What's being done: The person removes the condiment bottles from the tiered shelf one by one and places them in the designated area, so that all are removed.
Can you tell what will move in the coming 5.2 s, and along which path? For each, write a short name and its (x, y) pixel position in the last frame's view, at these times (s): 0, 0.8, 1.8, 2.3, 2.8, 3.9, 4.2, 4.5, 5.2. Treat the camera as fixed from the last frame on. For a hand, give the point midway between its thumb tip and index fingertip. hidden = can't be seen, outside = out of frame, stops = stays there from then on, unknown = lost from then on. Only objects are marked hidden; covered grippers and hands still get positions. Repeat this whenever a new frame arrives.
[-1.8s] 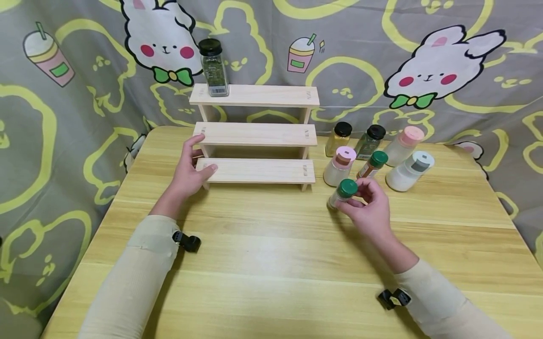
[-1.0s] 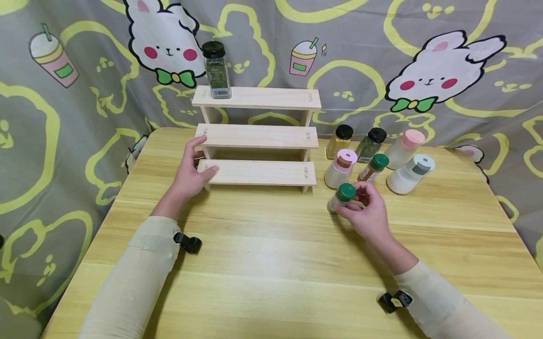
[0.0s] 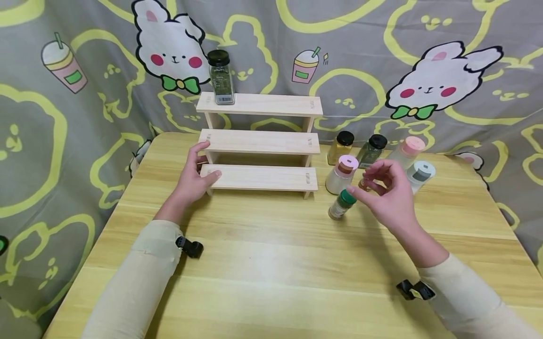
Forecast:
right hand: (363, 179) (332, 152) (291, 122) (271, 109) (254, 97) (232, 79) (227, 74) (225, 74) (219, 71)

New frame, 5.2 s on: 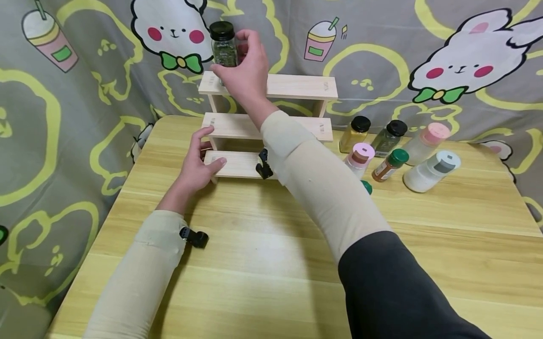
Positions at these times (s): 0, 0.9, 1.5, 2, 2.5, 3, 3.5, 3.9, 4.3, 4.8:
black-capped glass jar of green herbs: (225, 51) (221, 48) (232, 54) (261, 54) (297, 52) (328, 52) (362, 54) (385, 60) (410, 72) (434, 96)
right hand: (223, 48) (218, 45) (230, 53) (258, 53) (293, 53) (325, 52) (357, 52) (381, 59) (405, 71) (432, 94)

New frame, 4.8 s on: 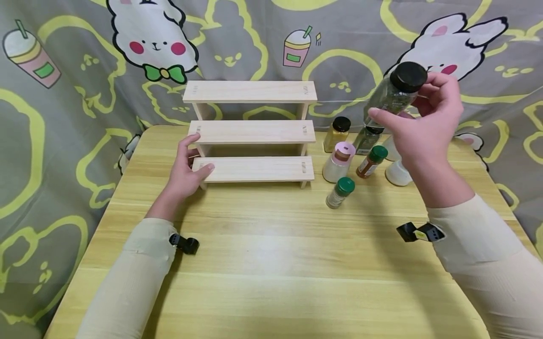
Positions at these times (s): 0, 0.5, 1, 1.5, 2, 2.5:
black-capped glass jar of green herbs: (395, 95) (402, 127) (401, 149) (396, 166) (387, 177) (379, 187)
right hand: (396, 93) (406, 123) (402, 147) (398, 166) (391, 177) (384, 187)

